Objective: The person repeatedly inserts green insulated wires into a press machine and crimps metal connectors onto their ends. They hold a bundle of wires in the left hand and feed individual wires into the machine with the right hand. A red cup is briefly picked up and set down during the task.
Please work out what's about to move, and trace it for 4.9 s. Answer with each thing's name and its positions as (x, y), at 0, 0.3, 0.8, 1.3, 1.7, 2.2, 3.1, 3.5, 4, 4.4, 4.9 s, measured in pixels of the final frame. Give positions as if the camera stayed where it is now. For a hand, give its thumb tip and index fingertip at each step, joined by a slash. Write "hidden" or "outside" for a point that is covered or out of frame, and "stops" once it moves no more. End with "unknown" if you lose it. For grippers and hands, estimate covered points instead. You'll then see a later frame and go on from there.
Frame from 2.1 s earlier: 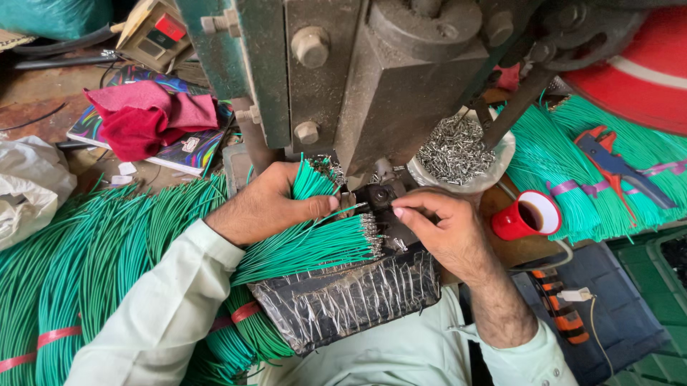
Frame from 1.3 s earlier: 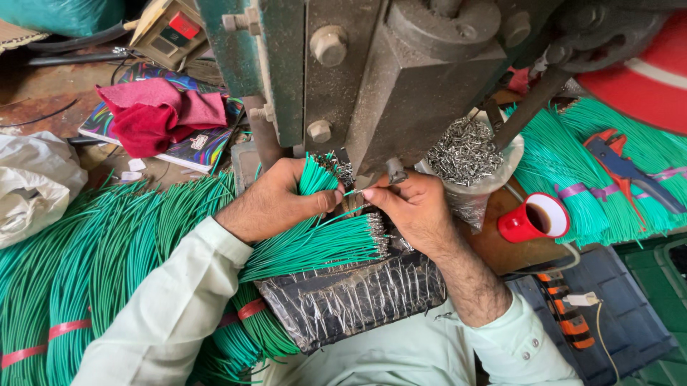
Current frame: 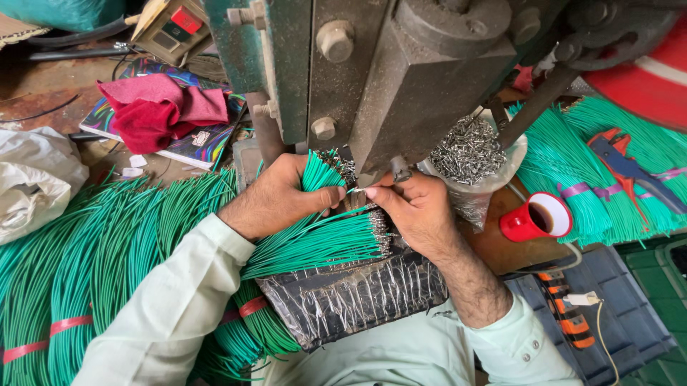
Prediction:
left hand: (341, 195)/(336, 201) (342, 196)/(336, 204) (342, 203)/(340, 204) (343, 195)/(337, 197) (342, 195)/(341, 200) (350, 209)/(348, 203) (344, 204)/(343, 204) (343, 198)/(338, 203) stops
right hand: (373, 192)/(369, 188) (374, 192)/(374, 189) (406, 240)/(403, 231) (379, 190)/(373, 184) (373, 191)/(377, 190) (458, 167)/(454, 153) (428, 226)/(417, 218) (383, 193)/(378, 186) (375, 189)/(372, 189) (402, 231)/(400, 223) (384, 193)/(380, 187)

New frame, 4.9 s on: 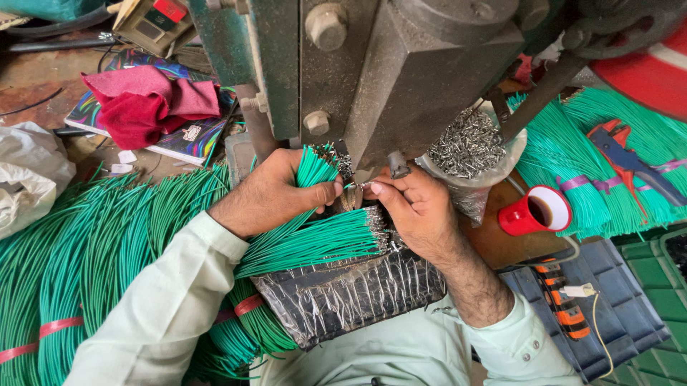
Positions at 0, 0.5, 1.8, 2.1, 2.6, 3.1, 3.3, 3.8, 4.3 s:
right hand: (380, 189)/(377, 182) (370, 190)/(372, 188) (369, 191)/(371, 189) (409, 212)/(405, 203) (387, 189)/(380, 180) (370, 188)/(371, 190) (375, 200)/(369, 191) (407, 216)/(409, 211) (416, 216)/(411, 200)

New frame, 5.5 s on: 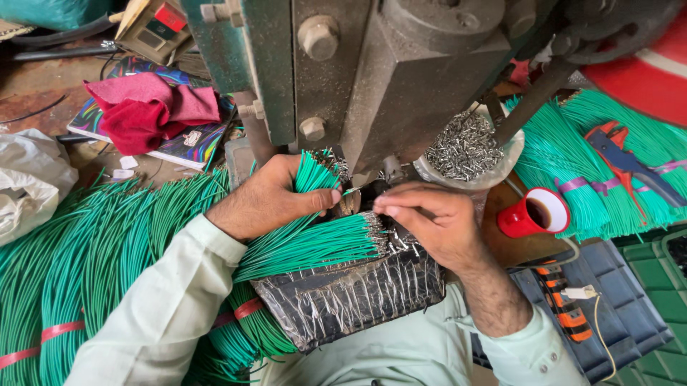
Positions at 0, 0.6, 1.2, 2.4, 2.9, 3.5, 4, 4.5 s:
right hand: (389, 211)/(382, 201) (386, 191)/(380, 182) (371, 195)/(368, 190) (368, 192)/(367, 189) (385, 210)/(377, 200) (388, 190)/(380, 186) (369, 191)/(368, 187) (409, 248)/(404, 236)

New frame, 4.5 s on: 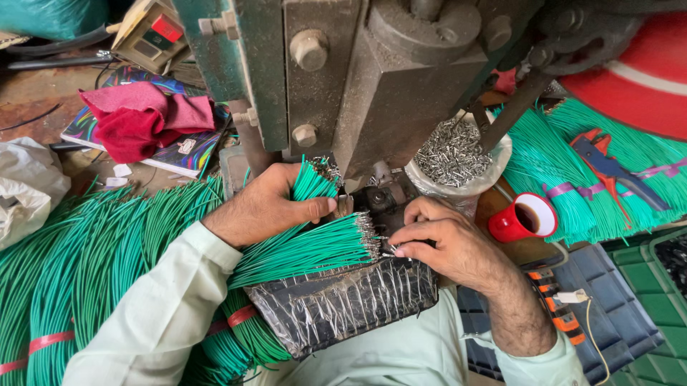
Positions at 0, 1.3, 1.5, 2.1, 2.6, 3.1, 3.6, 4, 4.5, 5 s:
right hand: (401, 253)/(396, 241) (364, 204)/(359, 196) (397, 216)/(391, 210) (369, 197)/(364, 187) (361, 199)/(364, 200) (414, 237)/(414, 225) (369, 197)/(365, 190) (361, 195)/(359, 193) (406, 241)/(402, 229) (412, 219)/(407, 213)

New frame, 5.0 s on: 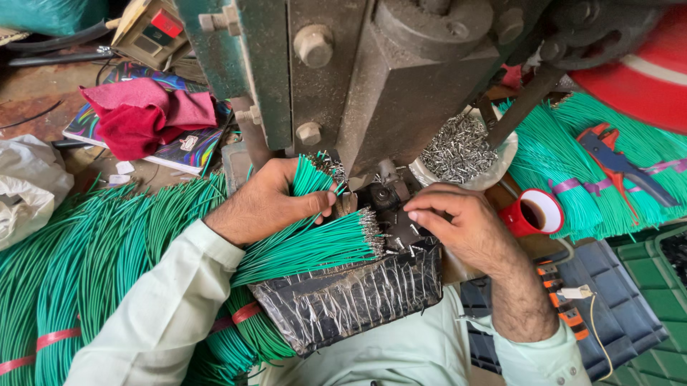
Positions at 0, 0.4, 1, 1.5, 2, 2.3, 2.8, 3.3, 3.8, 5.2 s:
left hand: (334, 201)/(328, 207) (333, 204)/(328, 206) (332, 199)/(324, 207) (333, 215)/(330, 203) (333, 201)/(332, 204) (328, 199)/(334, 196) (332, 199)/(330, 204) (333, 205)/(333, 201) (333, 196)/(330, 198) (329, 198)/(331, 194)
right hand: (416, 216)/(411, 210) (413, 203)/(408, 201) (363, 194)/(361, 190) (392, 211)/(383, 202) (387, 193)/(379, 187) (364, 191)/(363, 188) (364, 199)/(360, 191) (401, 232)/(398, 227) (365, 191)/(362, 189) (396, 194)/(387, 186)

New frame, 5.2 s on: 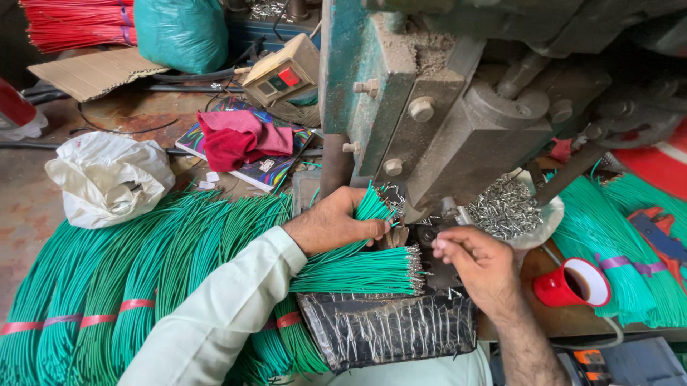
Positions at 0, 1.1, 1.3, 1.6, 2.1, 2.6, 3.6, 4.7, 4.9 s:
bundle of green insulated wires: (372, 210) (378, 214) (378, 215) (374, 213) (375, 215) (374, 216) (379, 215) (388, 215) (387, 212)
right hand: (444, 241)/(437, 234) (447, 268)/(439, 259) (464, 299)/(462, 288) (455, 250)/(448, 245) (415, 235)/(412, 234) (417, 239)/(414, 232) (418, 235)/(415, 231) outside (569, 350)/(558, 345)

